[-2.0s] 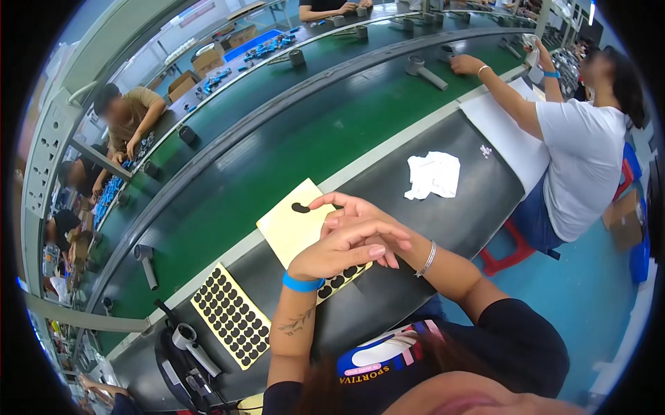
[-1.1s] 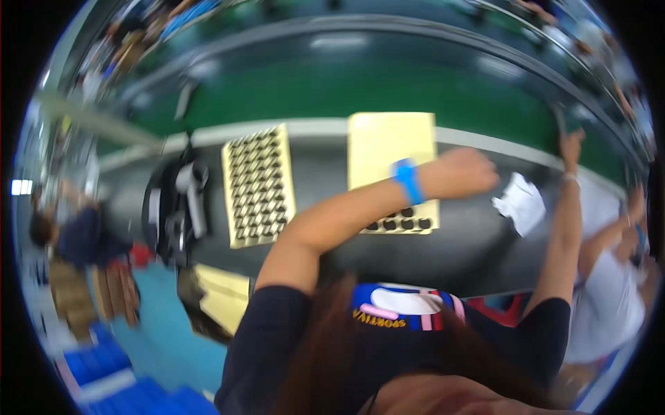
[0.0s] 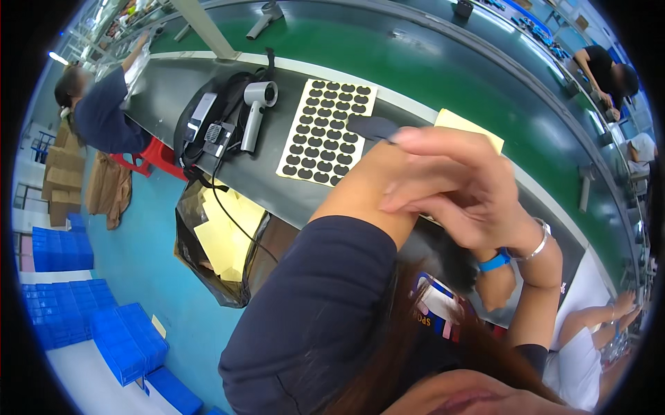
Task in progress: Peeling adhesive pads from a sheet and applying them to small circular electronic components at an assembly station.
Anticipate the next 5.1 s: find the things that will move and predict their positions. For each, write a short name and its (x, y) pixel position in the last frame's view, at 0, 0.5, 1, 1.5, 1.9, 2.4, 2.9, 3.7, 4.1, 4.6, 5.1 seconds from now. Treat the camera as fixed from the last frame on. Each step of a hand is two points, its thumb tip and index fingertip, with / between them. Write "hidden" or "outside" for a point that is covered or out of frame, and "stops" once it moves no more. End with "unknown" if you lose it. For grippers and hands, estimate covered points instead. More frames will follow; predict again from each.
gray hair dryer housing: (585, 187) (585, 187) (585, 187) (585, 187) (567, 157) (473, 195) (464, 177) (451, 182) (452, 176) stops
black adhesive pad: (372, 128) (544, 271) (509, 401) (526, 359) (538, 303) (537, 195) (506, 230) (497, 186) (492, 169) (480, 173) (482, 171)
left hand: (480, 281)/(482, 280) (476, 291)/(479, 290) (474, 252)/(477, 250) (474, 268)/(484, 266) (460, 227)/(470, 224) (464, 220)/(487, 198) (453, 200)/(469, 179) (432, 207)/(446, 185) (436, 203)/(446, 179) (440, 208)/(452, 187) (441, 204)/(453, 183)
right hand: (412, 207)/(405, 132) (506, 296)/(549, 276) (477, 405)/(505, 404) (562, 206)/(583, 200) (571, 171)/(588, 180) (479, 222)/(534, 209) (507, 243)/(516, 240) (525, 234)/(533, 235) (498, 182)/(502, 178) (483, 178)/(486, 177) (486, 178)/(487, 178)

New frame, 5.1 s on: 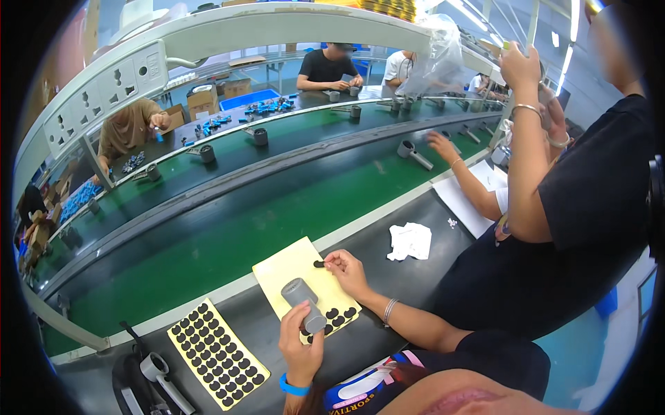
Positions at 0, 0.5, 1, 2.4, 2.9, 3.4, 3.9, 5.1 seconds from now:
gray hair dryer housing: (304, 304) (301, 304) (303, 309) (306, 322) (306, 320) (307, 320) (308, 321) (285, 326)
black adhesive pad: (319, 264) (323, 260) (345, 276) (333, 331) (333, 330) (333, 331) (334, 333) (302, 334)
left hand: (319, 323)/(308, 308) (322, 325)/(307, 306) (328, 323)/(312, 304) (328, 338)/(321, 315) (328, 337)/(323, 314) (329, 337)/(325, 315) (329, 338)/(325, 317) (311, 331)/(301, 318)
right hand: (326, 264)/(327, 263) (331, 262)/(330, 259) (347, 283)/(344, 270) (346, 325)/(346, 298) (345, 324)/(347, 298) (346, 325)/(347, 298) (346, 327)/(347, 299) (305, 327)/(288, 314)

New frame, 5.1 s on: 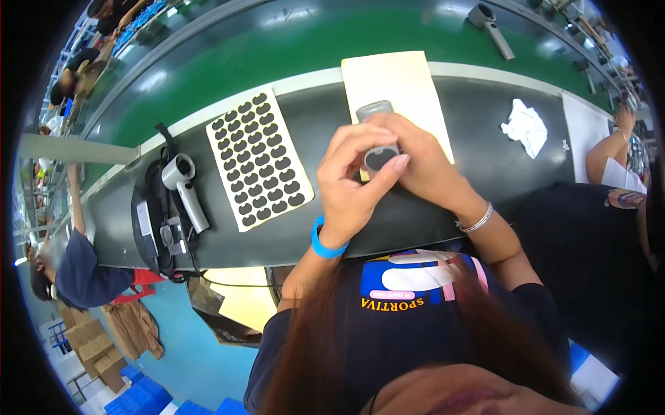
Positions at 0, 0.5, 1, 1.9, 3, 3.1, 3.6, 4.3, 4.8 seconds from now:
gray hair dryer housing: (378, 133) (344, 98) (338, 107) (349, 9) stops
gray hair dryer housing: (490, 29) (490, 29) (490, 29) (490, 29) (490, 29) (490, 29) (450, 30) (382, 129) (388, 131)
black adhesive pad: (380, 160) (376, 141) (368, 149) hidden hidden hidden hidden hidden hidden
black adhesive pad: hidden hidden hidden (396, 146) (456, 19) (459, 12) outside (448, 134) (415, 166)
left hand: (396, 160)/(392, 136) (387, 152)/(372, 116) (382, 151)/(369, 126) (394, 178)/(379, 133) (395, 185)/(381, 135) (396, 182)/(381, 132) (398, 184)/(382, 134) (383, 152)/(385, 126) (397, 169)/(404, 138)
right hand: (385, 153)/(373, 127) (371, 139)/(358, 108) (370, 138)/(354, 113) (422, 72)/(421, 66) (446, 53)/(452, 45) (441, 36)/(457, 22) (465, 19)/outside (446, 154)/(454, 130) (433, 165)/(455, 125)

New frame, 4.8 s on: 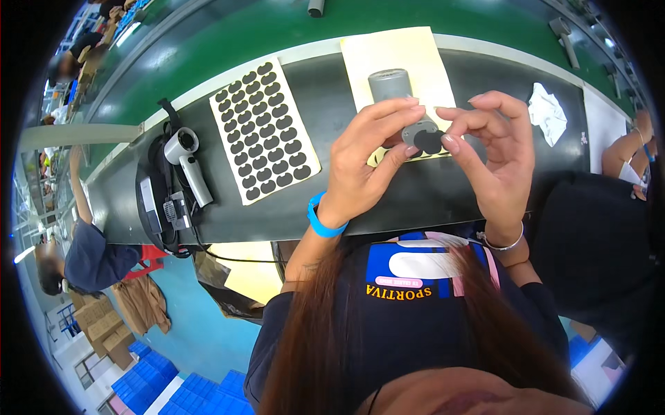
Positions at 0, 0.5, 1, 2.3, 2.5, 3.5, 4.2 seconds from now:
gray hair dryer housing: (400, 102) (405, 101) (406, 102) (407, 101) (407, 100) (408, 100) (412, 80)
black adhesive pad: (429, 141) (431, 139) (432, 139) (433, 139) (433, 139) (432, 143) (413, 117)
left hand: (409, 143)/(417, 110) (425, 158)/(428, 113) (422, 154)/(428, 114) (425, 152)/(431, 114) (425, 151)/(430, 115) (425, 145)/(433, 120) (416, 119)/(410, 100)
right hand: (449, 142)/(474, 100) (449, 143)/(477, 98) (450, 141)/(479, 98) (452, 139)/(483, 99) (452, 140)/(483, 100) (452, 143)/(481, 104) (563, 309)/(585, 269)

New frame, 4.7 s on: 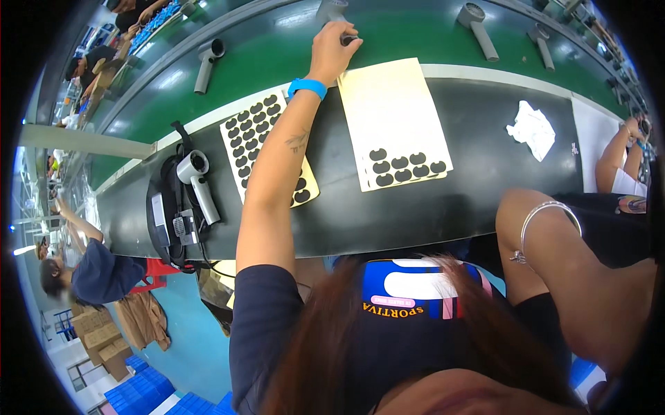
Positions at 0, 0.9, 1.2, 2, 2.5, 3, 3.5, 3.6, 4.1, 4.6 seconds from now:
gray hair dryer housing: (336, 21) (263, 51) stops
gray hair dryer housing: (478, 29) (478, 29) (478, 29) (438, 21) (450, 110) (426, 121) (433, 105) (432, 102) stops
black adhesive pad: (418, 159) (418, 159) (418, 159) (456, 108) (488, 62) (466, 131) (429, 158) stops
left hand: (361, 43)/(354, 33) (404, 141)/(403, 108) (404, 146)/(401, 112) (404, 144)/(399, 111) (407, 145)/(390, 93) (396, 141)/(403, 117) (409, 165)/(418, 135) (414, 167)/(420, 135) stops
right hand: (595, 304)/(595, 292) (433, 157)/(435, 146) (423, 161)/(428, 157) (431, 49)/(451, 27) (449, 110)/(495, 76) (460, 151)/(470, 127) (446, 161)/(470, 128) stops

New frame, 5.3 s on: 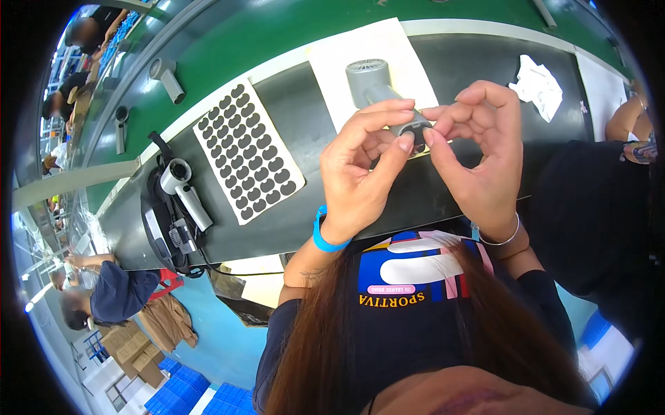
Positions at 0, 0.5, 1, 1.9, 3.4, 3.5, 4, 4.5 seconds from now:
gray hair dryer housing: (381, 95) (378, 100) (344, 100) outside (206, 56) stops
gray hair dryer housing: outside outside outside outside (340, 92) (341, 94) (364, 94) (366, 97)
black adhesive pad: (414, 136) (413, 139) (359, 122) hidden hidden hidden hidden hidden
black adhesive pad: (389, 140) (389, 140) (389, 140) (389, 140) hidden hidden (411, 136) (396, 139)
left hand: (407, 141)/(409, 114) (404, 141)/(405, 118) (373, 134)/(360, 99) outside (349, 125)/(323, 93) (353, 128)/(329, 95) (384, 139)/(381, 100) (401, 154)/(394, 104)
right hand: (433, 133)/(461, 94) (432, 134)/(457, 95) (421, 96)/(437, 69) (414, 91)/(418, 79) (378, 132)/(381, 125) (380, 132)/(382, 127) (431, 129)/(448, 100) (417, 130)/(439, 98)

